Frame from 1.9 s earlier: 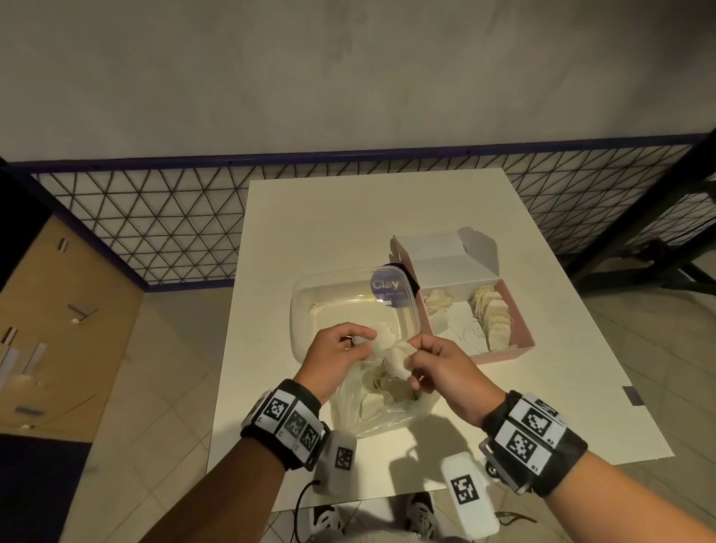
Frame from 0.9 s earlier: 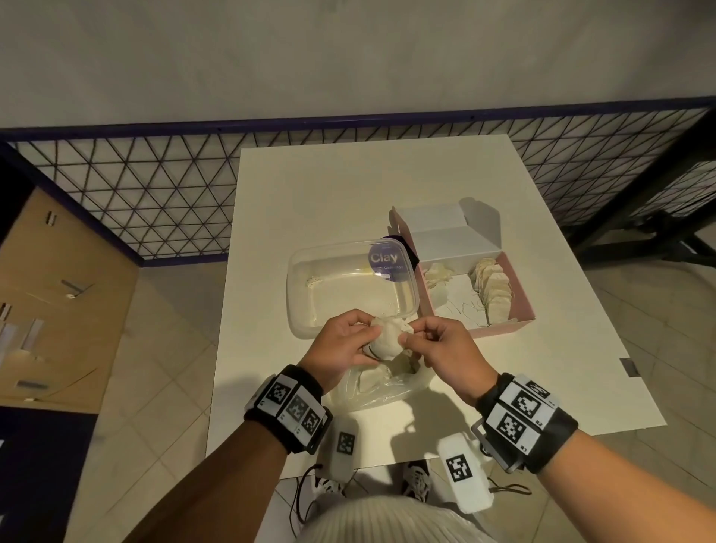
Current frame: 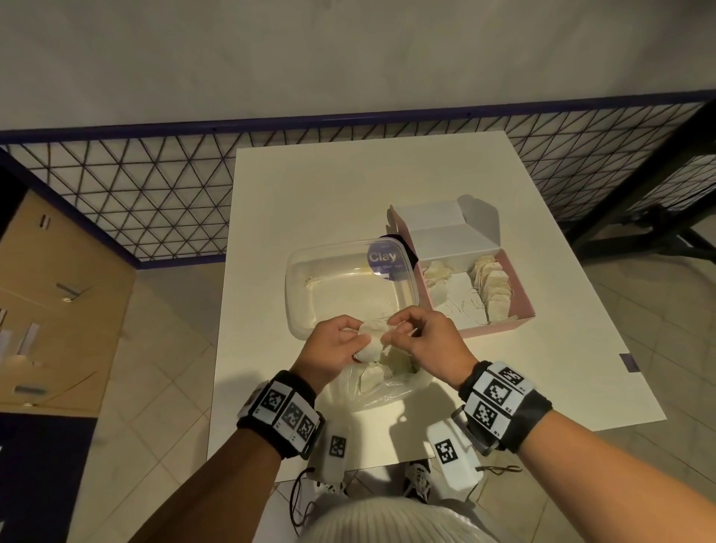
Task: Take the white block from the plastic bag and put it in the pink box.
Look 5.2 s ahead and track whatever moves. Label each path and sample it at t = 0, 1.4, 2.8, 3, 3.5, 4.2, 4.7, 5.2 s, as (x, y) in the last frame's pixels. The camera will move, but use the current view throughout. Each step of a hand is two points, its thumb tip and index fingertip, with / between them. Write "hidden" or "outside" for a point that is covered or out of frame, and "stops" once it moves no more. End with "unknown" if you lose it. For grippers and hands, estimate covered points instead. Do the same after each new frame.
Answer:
small bunch of white sachets: (371, 345) (403, 345) (411, 340) (414, 343) (421, 331) (470, 307) (508, 282) (503, 296)
few white sachets: hidden hidden (387, 351) (392, 354) (403, 357) (410, 351) (407, 324) hidden
left hand: (368, 338)/(369, 335) (390, 337)/(392, 328) (394, 361)/(395, 339) (395, 359)/(398, 339) (400, 363)/(407, 319) (394, 360)/(407, 343) (403, 310)/(414, 321) (450, 322)/(449, 309)
right hand: (386, 337)/(390, 328) (408, 344)/(407, 344) (413, 329)/(407, 330) (417, 323)/(408, 335) (424, 326)/(425, 329) (482, 300)/(482, 305) (526, 271)/(526, 277) (513, 286)/(509, 288)

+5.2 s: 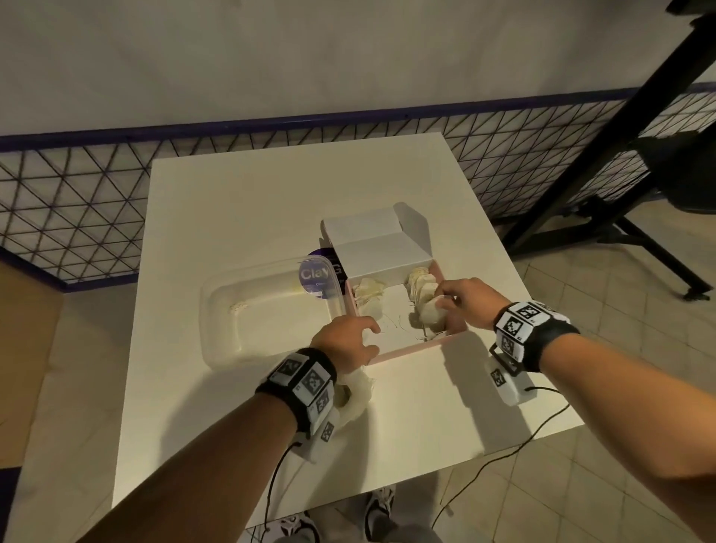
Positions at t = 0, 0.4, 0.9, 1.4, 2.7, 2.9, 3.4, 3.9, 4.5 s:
clear plastic bag: (351, 395) (351, 395) (351, 395) (351, 395) (351, 395) (351, 395) (351, 395) (319, 397) (315, 394)
small bunch of white sachets: (433, 312) (434, 319) (427, 324) (442, 331) stops
few white sachets: hidden hidden hidden (342, 323) (369, 306) (371, 302) (372, 303) (363, 302) (363, 302)
left hand: (377, 347)/(378, 331) (373, 347)/(372, 334) (371, 348)/(368, 337) (338, 275)/(366, 293) (360, 336)/(367, 328) (359, 333)/(366, 329) (353, 323)/(361, 317) (284, 421)/(285, 401) (268, 441)/(278, 387)
right hand: (442, 302)/(439, 303) (446, 319)/(429, 323) (433, 342)/(420, 329) (347, 308)/(351, 325) (379, 312)/(368, 304) (386, 300)/(377, 287) (383, 310)/(381, 305) (319, 397)/(325, 392) (301, 410)/(307, 372)

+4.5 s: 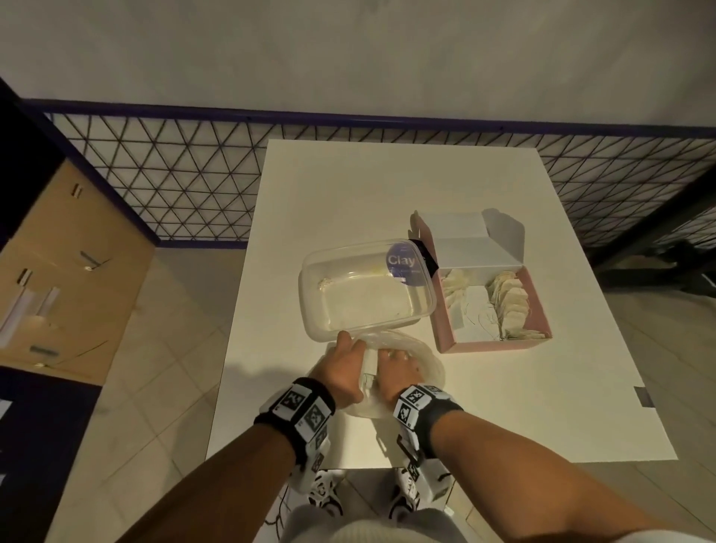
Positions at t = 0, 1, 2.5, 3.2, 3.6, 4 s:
clear plastic bag: (386, 369) (393, 374) (404, 373) stops
crumpled handful of white sachets: hidden (437, 335) (397, 318) (379, 304) stops
fanned stack of white sachets: hidden hidden hidden (466, 300) (411, 309) (409, 302)
left hand: (354, 395)/(365, 351) (371, 359)/(368, 343) (410, 301)/(420, 295) (392, 310)/(390, 291) (409, 329)/(408, 297) (413, 323)/(408, 294)
right hand: (378, 379)/(386, 347) (424, 347)/(421, 330) (409, 299)/(418, 298) (473, 286)/(478, 289) (415, 298)/(422, 301) (411, 288)/(412, 288)

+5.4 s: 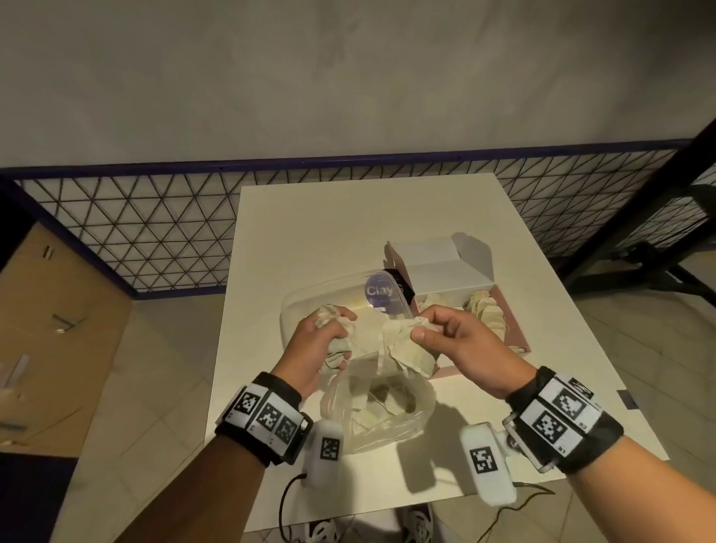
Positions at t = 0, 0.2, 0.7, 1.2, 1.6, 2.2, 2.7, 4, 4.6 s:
crumpled handful of white sachets: (335, 338) (362, 342) (369, 351) (369, 358) (369, 348) (360, 338) (356, 340) (358, 356) (360, 353)
fanned stack of white sachets: (407, 346) (403, 348) (421, 340) (399, 341) (417, 324) (402, 358) (401, 359) (400, 362) (430, 346)
left hand: (344, 332)/(354, 320) (382, 339)/(393, 329) (383, 346)/(387, 333) (392, 349)/(395, 334) (370, 350)/(386, 332) (396, 352)/(383, 332) (391, 357)/(379, 337) (389, 359)/(384, 342) (366, 360)/(371, 331)
right hand: (409, 327)/(408, 331) (403, 330)/(402, 334) (421, 325)/(416, 327) (399, 327)/(399, 316) (423, 311)/(420, 315) (396, 343)/(393, 344) (401, 345)/(390, 334) (401, 348)/(398, 333) (431, 330)/(425, 330)

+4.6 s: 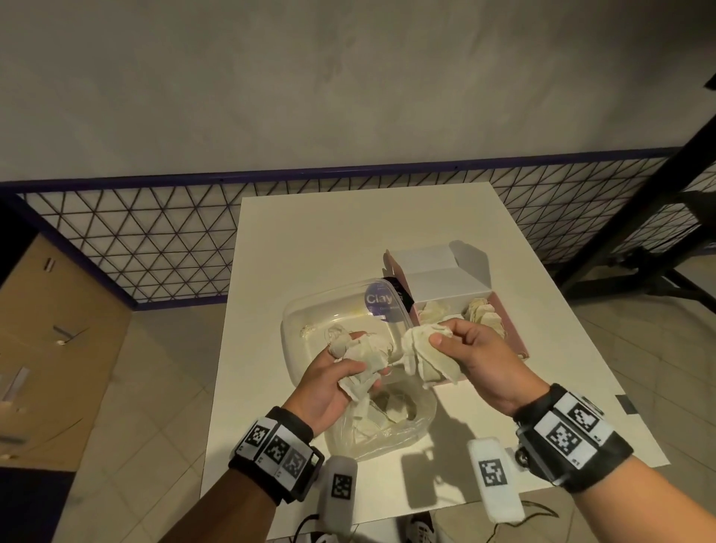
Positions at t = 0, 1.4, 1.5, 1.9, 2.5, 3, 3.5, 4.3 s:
crumpled handful of white sachets: (361, 360) (353, 362) (347, 360) (350, 351) (349, 350) (354, 349) (335, 359) (359, 355)
fanned stack of white sachets: (430, 353) (417, 345) (425, 341) (398, 371) (399, 384) (387, 390) (404, 384) (402, 367)
left hand: (367, 367)/(371, 339) (361, 350)/(364, 341) (356, 345)/(359, 339) (370, 343)/(369, 333) (361, 341)/(366, 337) (381, 352)/(383, 352) (341, 342)/(345, 335) (385, 357)/(390, 347)
right hand: (431, 337)/(425, 337) (423, 330)/(420, 332) (430, 327)/(427, 327) (398, 356)/(392, 333) (395, 365)/(390, 348) (380, 370)/(383, 365) (402, 367)/(399, 360) (404, 348)/(407, 346)

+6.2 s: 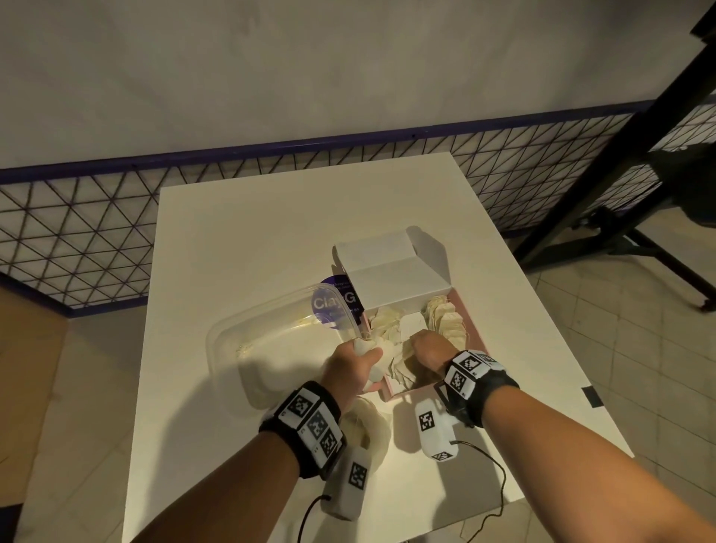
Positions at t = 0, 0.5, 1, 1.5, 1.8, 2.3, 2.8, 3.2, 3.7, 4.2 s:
crumpled handful of white sachets: (370, 358) (371, 362) (367, 362) (336, 356) (328, 375) (312, 413) (339, 436) (344, 433) hidden hidden
white sachet with string: hidden hidden hidden hidden (348, 359) (354, 406) (373, 387) (419, 360) (464, 350) (459, 346)
left hand: (383, 349)/(376, 350) (381, 353)/(377, 356) (376, 353)/(372, 351) (352, 343)/(350, 342) (349, 359)/(359, 353) (324, 377)/(335, 374) (366, 393)/(382, 383) (370, 378)/(383, 371) (386, 388)/(388, 370) (380, 367)/(388, 365)
right hand: (420, 339)/(417, 337) (415, 356)/(410, 360) (409, 328)/(406, 313) (396, 323)/(391, 311) (345, 364)/(346, 355) (351, 408)/(351, 392) (367, 387)/(367, 352) (420, 359)/(425, 356) (475, 347)/(469, 344) (465, 327)/(456, 303)

